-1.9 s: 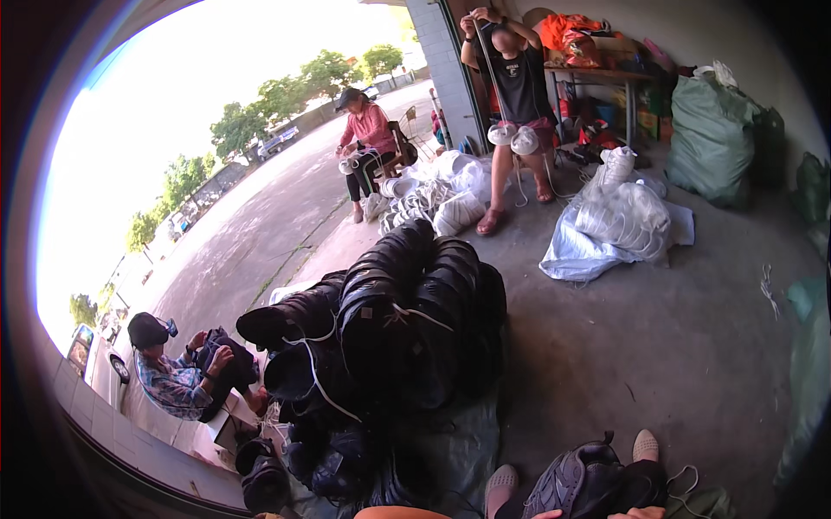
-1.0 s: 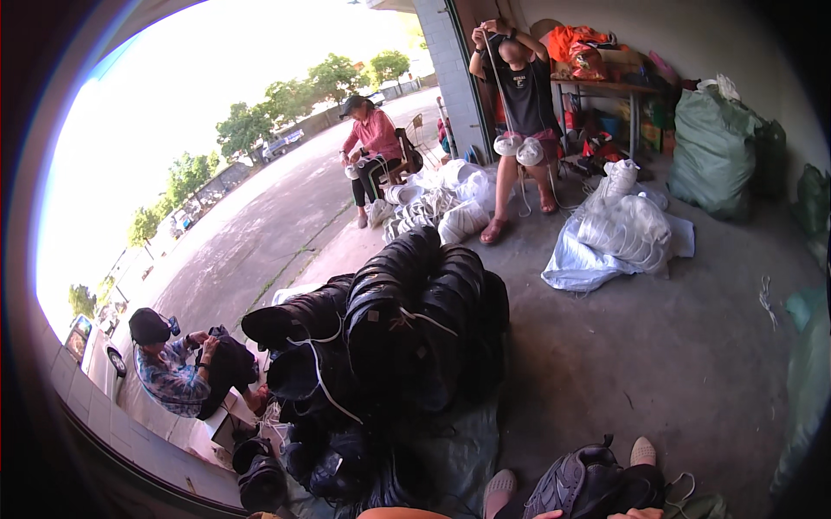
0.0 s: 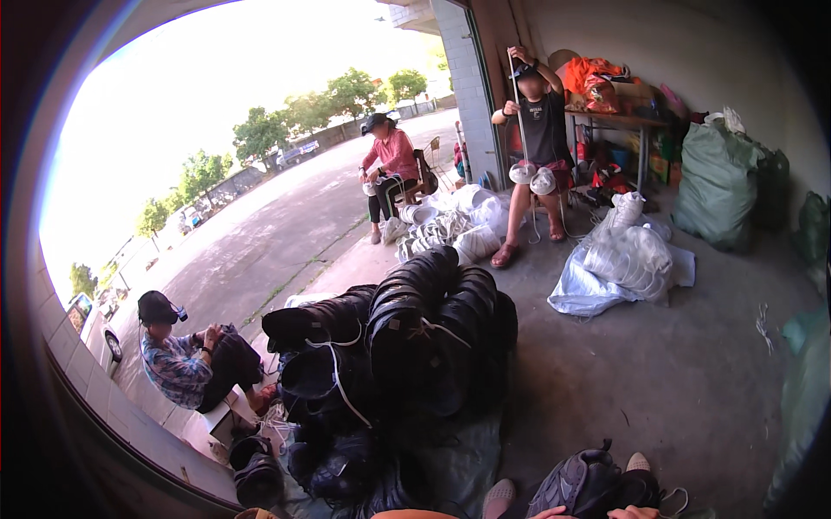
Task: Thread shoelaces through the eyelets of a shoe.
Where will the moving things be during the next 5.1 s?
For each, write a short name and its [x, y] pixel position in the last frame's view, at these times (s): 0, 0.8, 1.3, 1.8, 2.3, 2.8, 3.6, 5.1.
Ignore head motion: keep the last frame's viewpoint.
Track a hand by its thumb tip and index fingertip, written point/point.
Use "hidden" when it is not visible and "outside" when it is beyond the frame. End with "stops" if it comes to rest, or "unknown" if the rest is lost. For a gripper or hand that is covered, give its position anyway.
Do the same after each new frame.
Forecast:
dark flat shoelace: hidden [643, 489] [637, 517] outside outside outside outside [624, 510]
left hand: outside [589, 514]/[602, 489] [596, 509]/[600, 505] [590, 514]/[593, 515] [595, 516]/[595, 508] [592, 515]/[598, 508] [587, 513]/[598, 507] [584, 498]/[585, 494]
right hand: [617, 518]/[614, 513] [685, 463]/[682, 465] [681, 515]/[679, 514] outside outside outside outside outside

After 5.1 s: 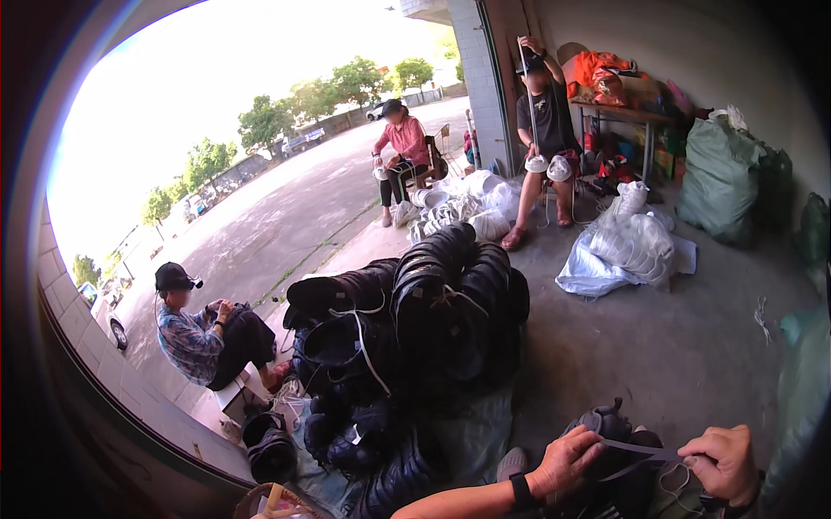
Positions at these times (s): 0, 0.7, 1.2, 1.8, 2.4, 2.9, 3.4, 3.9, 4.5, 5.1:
dark gray sneaker upper: [595, 439] [582, 461] [582, 461] [592, 457] [586, 458] [585, 459] [586, 459] [592, 453] [589, 461] [581, 465]
dark flat shoelace: [639, 450] [560, 460] [528, 478] [590, 470] [582, 477] [583, 475] [584, 473] [593, 471] [604, 463] [608, 460]
left hand: [600, 446]/[600, 443] [443, 353]/[449, 357] [280, 367]/[286, 369] [567, 448]/[568, 449] [554, 467]/[551, 469] [563, 465]/[559, 470] [568, 463]/[564, 466] [581, 462]/[574, 461] [587, 451]/[600, 442] [590, 440]/[587, 437]
right hand: [687, 460]/[686, 454] [754, 475]/[751, 472] unknown

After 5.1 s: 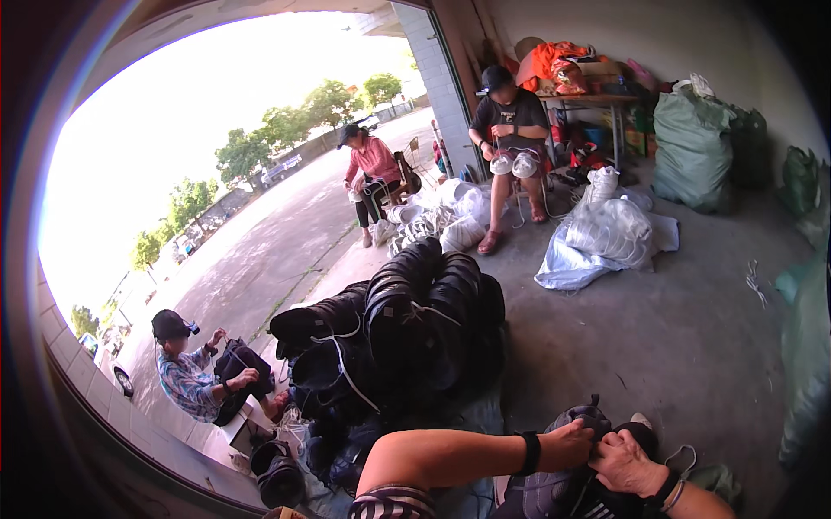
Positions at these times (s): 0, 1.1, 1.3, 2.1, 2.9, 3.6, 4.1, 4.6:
dark flat shoelace: [592, 457] [589, 464] [590, 465] [593, 467] [594, 467] [598, 475] [599, 476] [585, 475]
left hand: [573, 438]/[569, 435] [582, 455]/[580, 444] [578, 453]/[578, 450] [586, 466]/[588, 460] [594, 454]/[590, 450] [590, 464]/[586, 464] [590, 472]/[586, 471] [586, 450]/[584, 445]

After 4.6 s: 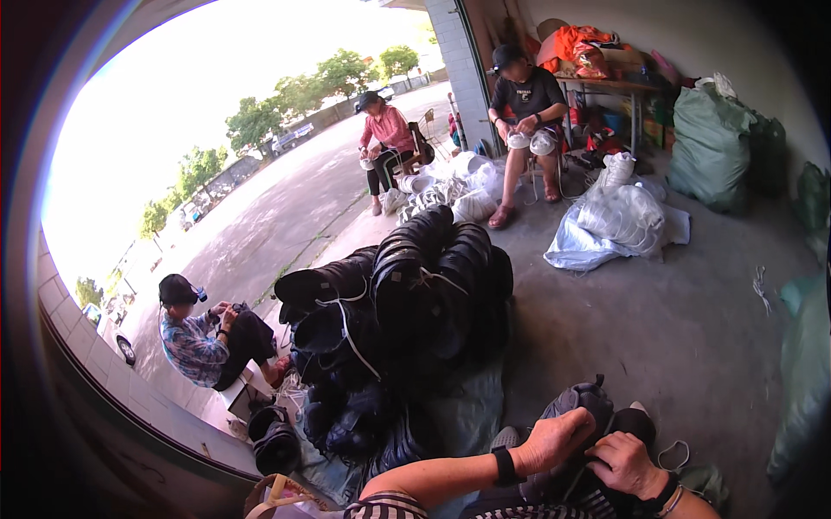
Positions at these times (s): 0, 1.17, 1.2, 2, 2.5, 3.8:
dark flat shoelace: [584, 457] [557, 447] [558, 448] [578, 448] [581, 442] [578, 441]
left hand: [588, 431]/[587, 426] [295, 334]/[303, 335] [278, 337]/[288, 339] [545, 456]/[559, 442] [542, 443]/[539, 437] [549, 426]/[540, 423]

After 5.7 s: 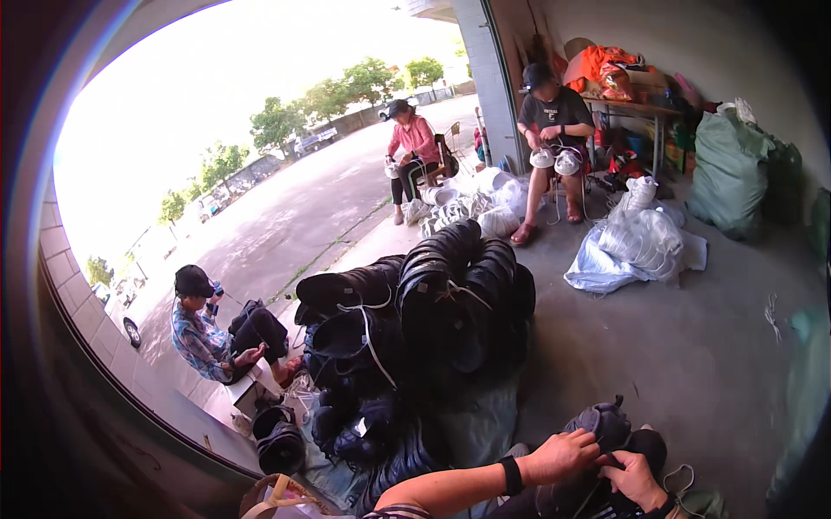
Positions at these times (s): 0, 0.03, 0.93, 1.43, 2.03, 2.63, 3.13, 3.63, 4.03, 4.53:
dark flat shoelace: [599, 467] [598, 467] [600, 464] [600, 464] [601, 465] [599, 466] [608, 461] [620, 453] [616, 461] [613, 455]
left hand: [592, 464]/[587, 455] [593, 465]/[587, 456] [599, 461]/[588, 454] [589, 463]/[587, 453] [579, 468]/[586, 462] [586, 460]/[587, 453] [588, 459]/[591, 452] [587, 460]/[587, 454] [584, 463]/[583, 456] [574, 468]/[583, 459]
right hand: [601, 470]/[597, 464] [602, 469]/[598, 464] [603, 467]/[600, 464] [600, 468]/[603, 460] [601, 469]/[602, 463] [601, 470]/[603, 463] [609, 463]/[607, 462] [637, 446]/[629, 442] [642, 448]/[629, 453] [655, 434]/[642, 439]

